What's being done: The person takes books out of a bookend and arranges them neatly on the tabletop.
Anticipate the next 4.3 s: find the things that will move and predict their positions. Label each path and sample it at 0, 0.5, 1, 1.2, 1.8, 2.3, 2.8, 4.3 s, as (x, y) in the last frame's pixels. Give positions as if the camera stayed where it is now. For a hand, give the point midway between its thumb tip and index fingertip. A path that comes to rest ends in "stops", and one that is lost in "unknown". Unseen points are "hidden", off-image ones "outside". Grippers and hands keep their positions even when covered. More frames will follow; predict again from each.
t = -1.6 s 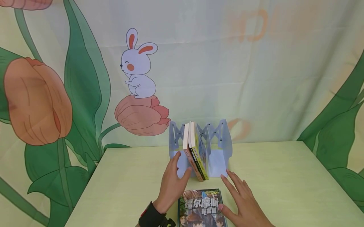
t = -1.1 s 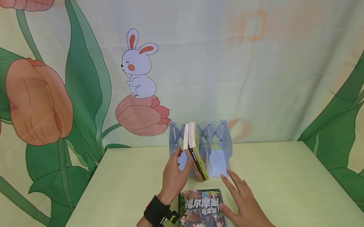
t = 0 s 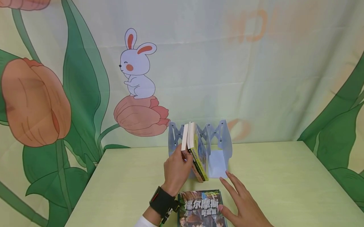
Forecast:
peach and white illustrated paperback: (189, 156) (189, 156) (190, 155) (190, 155) (190, 155) (189, 153) (187, 149) (182, 138)
left hand: (183, 145) (183, 144) (184, 145) (184, 144) (185, 147) (184, 145) (183, 147) (177, 140)

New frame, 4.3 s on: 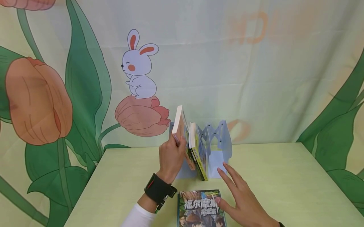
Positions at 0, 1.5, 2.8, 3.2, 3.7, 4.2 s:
peach and white illustrated paperback: (183, 137) (179, 130) (174, 126) (174, 125) (177, 126) (179, 130)
left hand: (177, 139) (171, 134) (166, 131) (164, 128) (167, 129) (166, 132)

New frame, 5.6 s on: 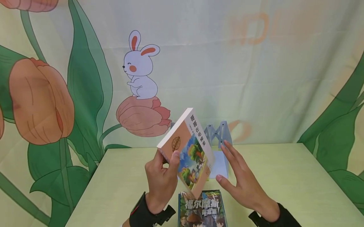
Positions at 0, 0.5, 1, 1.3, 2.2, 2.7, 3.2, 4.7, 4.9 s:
peach and white illustrated paperback: (188, 154) (192, 163) (196, 172) (197, 175) (197, 178) (198, 180) (199, 180) (202, 175) (203, 178)
left hand: (173, 144) (174, 148) (176, 152) (176, 153) (175, 154) (174, 154) (174, 152) (177, 164) (176, 165)

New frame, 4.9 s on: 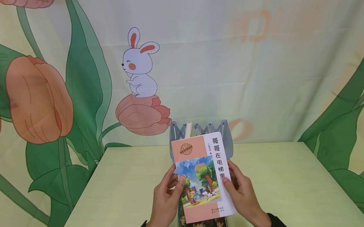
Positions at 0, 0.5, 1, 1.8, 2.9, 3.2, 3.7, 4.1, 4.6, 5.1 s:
peach and white illustrated paperback: (203, 178) (204, 184) (202, 190) (203, 199) (203, 207) (203, 209) (203, 210) (203, 211) stops
left hand: (176, 164) (177, 167) (176, 171) (177, 178) (178, 189) (179, 191) (180, 194) (180, 196) (180, 197) (180, 200)
right hand: (215, 161) (214, 166) (211, 172) (212, 179) (211, 188) (210, 190) (210, 193) (209, 195) (209, 197) (208, 198)

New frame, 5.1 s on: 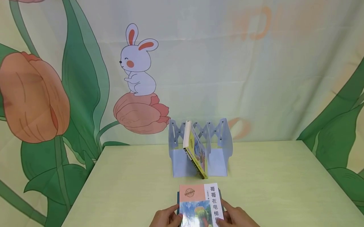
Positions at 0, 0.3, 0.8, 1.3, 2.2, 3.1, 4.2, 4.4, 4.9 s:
left hand: (178, 199) (179, 200) (179, 198) (179, 195) (183, 184) (181, 166) (177, 151) (177, 150) (179, 146)
right hand: (207, 198) (207, 199) (210, 196) (209, 193) (209, 186) (211, 182) stops

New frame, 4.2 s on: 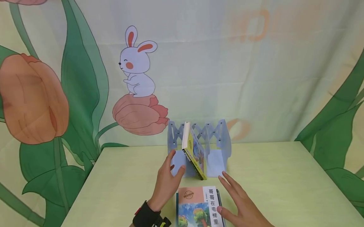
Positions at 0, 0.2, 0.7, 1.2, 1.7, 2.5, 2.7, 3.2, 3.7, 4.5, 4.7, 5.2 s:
thin black-spined book: (189, 156) (189, 156) (189, 156) (189, 156) (188, 155) (189, 154) (189, 154) (189, 154) (189, 154) (188, 151) (187, 150) (186, 147)
left hand: (176, 152) (176, 151) (178, 147) (178, 144) (180, 144) (181, 142) (182, 142) (184, 142) (184, 142) (181, 139) (180, 138) (179, 136)

